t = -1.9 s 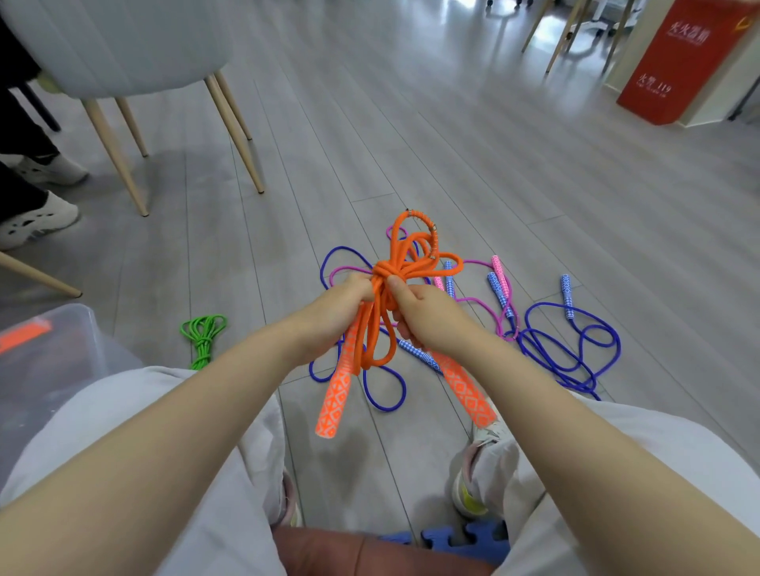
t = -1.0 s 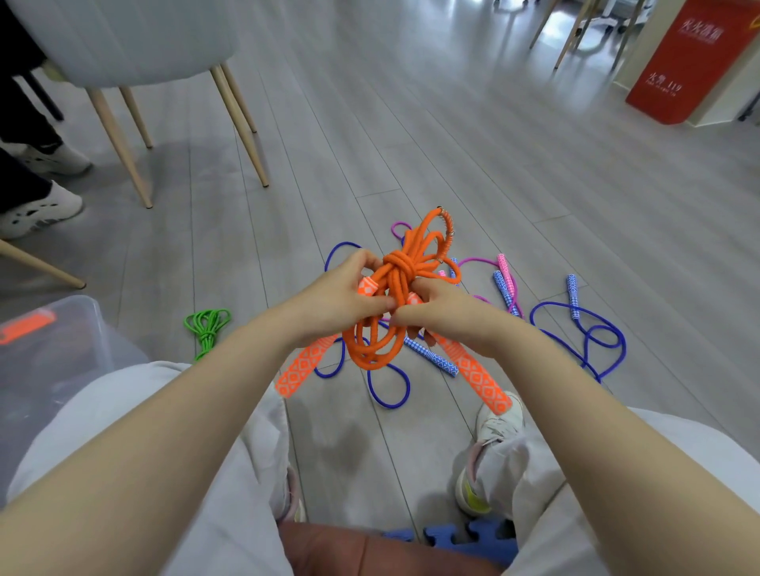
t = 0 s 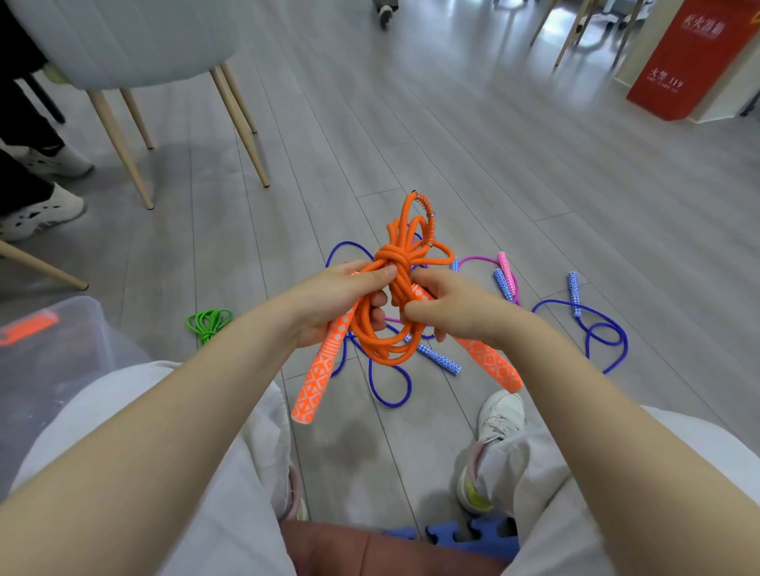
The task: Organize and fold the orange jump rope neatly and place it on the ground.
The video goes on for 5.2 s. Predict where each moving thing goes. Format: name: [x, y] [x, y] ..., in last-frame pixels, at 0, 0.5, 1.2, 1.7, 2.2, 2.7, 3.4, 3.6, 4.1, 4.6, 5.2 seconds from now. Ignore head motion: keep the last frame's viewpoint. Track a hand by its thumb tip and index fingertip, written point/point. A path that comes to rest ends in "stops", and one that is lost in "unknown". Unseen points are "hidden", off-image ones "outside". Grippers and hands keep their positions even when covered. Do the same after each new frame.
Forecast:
orange jump rope: [399, 268] [401, 265] [397, 264] [386, 267] [385, 246] [378, 239] [381, 242] [382, 243] [374, 249] [367, 242] [362, 243]
left hand: [399, 270]/[403, 285] [396, 308]/[406, 286] [403, 288]/[403, 282] [394, 273]/[392, 288] [391, 256]/[394, 263] [387, 247]/[387, 252] [391, 250]/[394, 253] [392, 251]/[394, 250] [384, 251]/[374, 238] [372, 236]/[368, 240] [354, 215]/[357, 237]
right hand: [403, 308]/[398, 303] [413, 300]/[404, 299] [405, 303]/[394, 292] [396, 316]/[394, 287] [411, 275]/[418, 272] [376, 264]/[357, 282] [371, 320]/[370, 332] [373, 321]/[370, 337] [381, 322]/[379, 314] [386, 305]/[392, 277] [378, 283]/[379, 265]

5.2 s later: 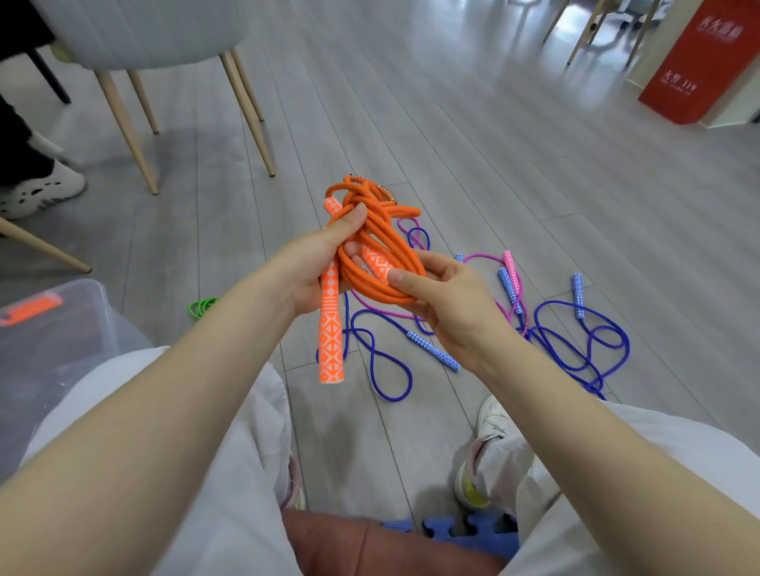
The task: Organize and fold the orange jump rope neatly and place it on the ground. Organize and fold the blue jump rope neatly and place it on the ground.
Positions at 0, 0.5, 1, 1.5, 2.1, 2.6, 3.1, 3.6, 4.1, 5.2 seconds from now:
orange jump rope: [374, 235] [365, 224] [366, 221] [338, 215] [327, 227] [281, 214] [281, 222] [303, 253] [327, 242] [238, 292]
left hand: [368, 206]/[370, 229] [363, 201]/[377, 226] [371, 215]/[389, 222] [304, 159]/[346, 173] [304, 177]/[311, 191] [239, 168]/[245, 184] [231, 180]/[241, 193] [292, 196]/[298, 210] [330, 195]/[338, 204] [242, 327]/[234, 312]
right hand: [389, 276]/[391, 258] [404, 275]/[419, 250] [391, 291]/[410, 293] [434, 304]/[444, 302] [400, 285]/[423, 315] [427, 280]/[460, 314] [419, 282]/[448, 316] [364, 304]/[389, 314] [324, 260]/[335, 257] [306, 308]/[314, 304]

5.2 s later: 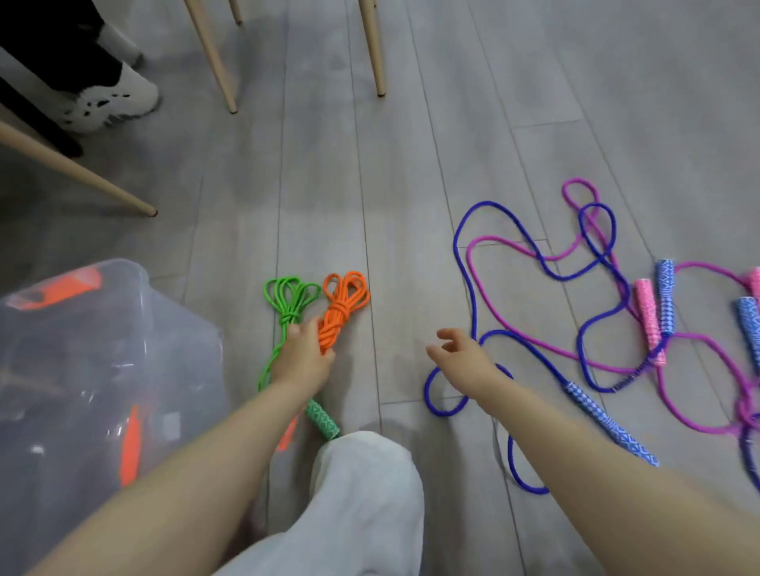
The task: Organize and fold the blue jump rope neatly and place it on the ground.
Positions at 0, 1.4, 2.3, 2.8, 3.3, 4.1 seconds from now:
orange jump rope: [335, 318] [343, 341] stops
blue jump rope: [522, 336] [529, 343] outside outside outside outside
left hand: [331, 349]/[321, 320] [446, 397]/[466, 375] unknown
right hand: [429, 342]/[437, 329] [572, 421]/[576, 426] unknown

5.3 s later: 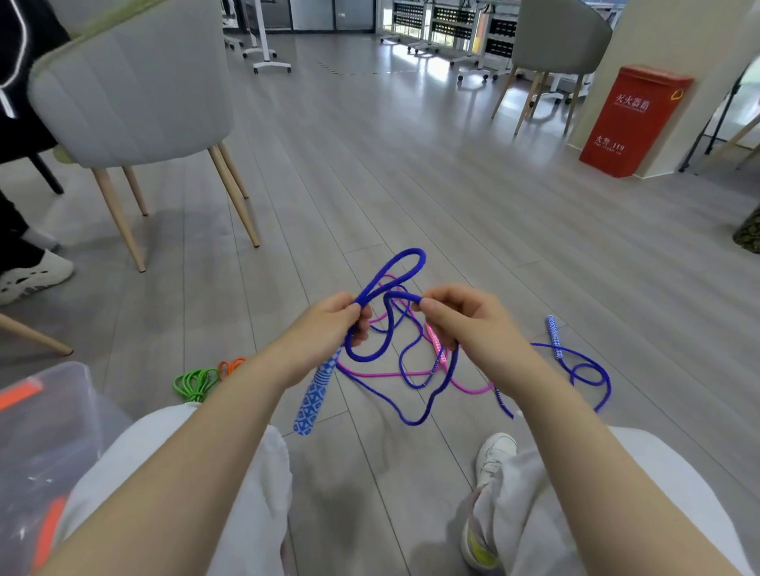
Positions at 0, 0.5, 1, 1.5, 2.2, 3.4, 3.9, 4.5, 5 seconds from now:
blue jump rope: [382, 327] [390, 317] [393, 335] [346, 309] [387, 326] [322, 320] [386, 328] [340, 288] [341, 309]
left hand: [355, 306]/[372, 317] [382, 297]/[401, 301] [401, 328]/[407, 347] [295, 265]/[307, 272] [395, 323]/[404, 318] [298, 263]/[310, 271] [396, 302]/[410, 324] [334, 254]/[342, 270] [338, 286]/[344, 294]
right hand: [423, 301]/[412, 308] [407, 315]/[400, 325] [400, 324]/[400, 339] [470, 305]/[460, 323] [399, 312]/[405, 314] [454, 307]/[449, 311] [398, 317]/[396, 310] [446, 289]/[454, 307] [432, 299]/[429, 299]

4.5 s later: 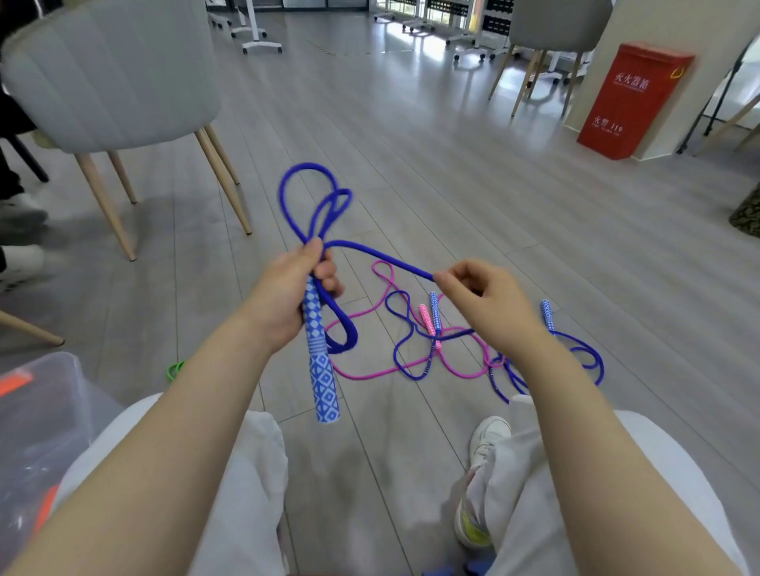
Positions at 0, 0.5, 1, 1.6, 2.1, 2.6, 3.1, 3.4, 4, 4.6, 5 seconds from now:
blue jump rope: [327, 273] [328, 295] [372, 305] [327, 274] [287, 279] [380, 303] [373, 300] [306, 260] [340, 283] [367, 303] [326, 277]
left hand: [320, 238]/[328, 255] [325, 271]/[332, 279] [390, 284]/[393, 298] [319, 247]/[334, 255] [275, 243]/[287, 254] [385, 281]/[401, 286] [384, 296]/[392, 289] [308, 243]/[312, 245] [344, 262]/[358, 270] [381, 287]/[390, 297] [324, 253]/[332, 262]
right hand: [435, 272]/[443, 291] [421, 283]/[418, 283] [403, 300]/[375, 298] [424, 289]/[420, 293] [446, 282]/[438, 282] [404, 293]/[395, 289] [403, 296]/[419, 291] [435, 287]/[438, 290] [411, 282]/[404, 282] [381, 311]/[377, 313] [394, 303]/[405, 312]

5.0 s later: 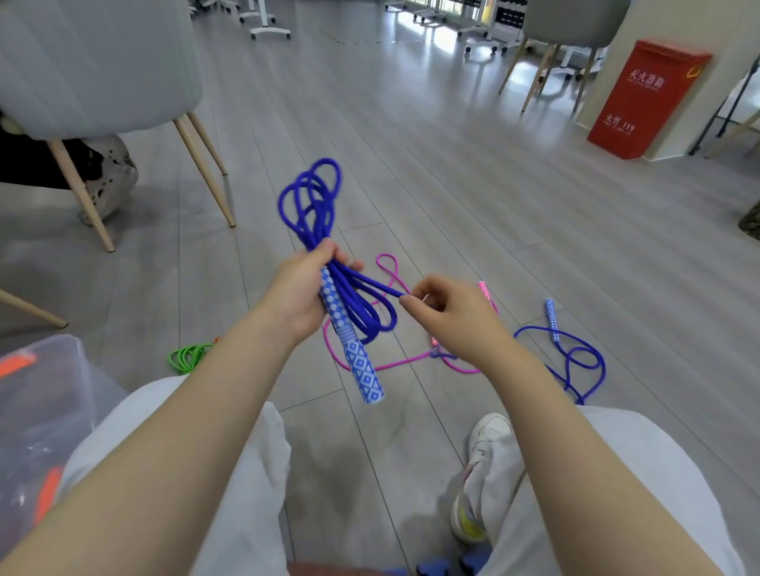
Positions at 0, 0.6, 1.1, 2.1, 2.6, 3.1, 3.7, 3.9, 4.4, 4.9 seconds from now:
blue jump rope: [332, 267] [295, 263] [385, 300] [343, 264] [305, 265] [371, 293] [379, 301] [373, 294] [362, 304] [407, 372]
left hand: [331, 243]/[340, 253] [292, 235]/[299, 245] [398, 284]/[409, 280] [352, 255]/[357, 262] [312, 245]/[317, 255] [378, 277]/[391, 283] [391, 284]/[401, 291] [381, 282]/[390, 287] [361, 305]/[366, 310] [401, 382]/[400, 385]
right hand: [401, 296]/[411, 305] [452, 288]/[443, 292] [416, 288]/[406, 275] [428, 278]/[426, 296] [427, 282]/[415, 289] [409, 282]/[387, 267] [399, 297]/[384, 289] [400, 308]/[387, 288] [404, 328]/[396, 332] [439, 362]/[447, 367]

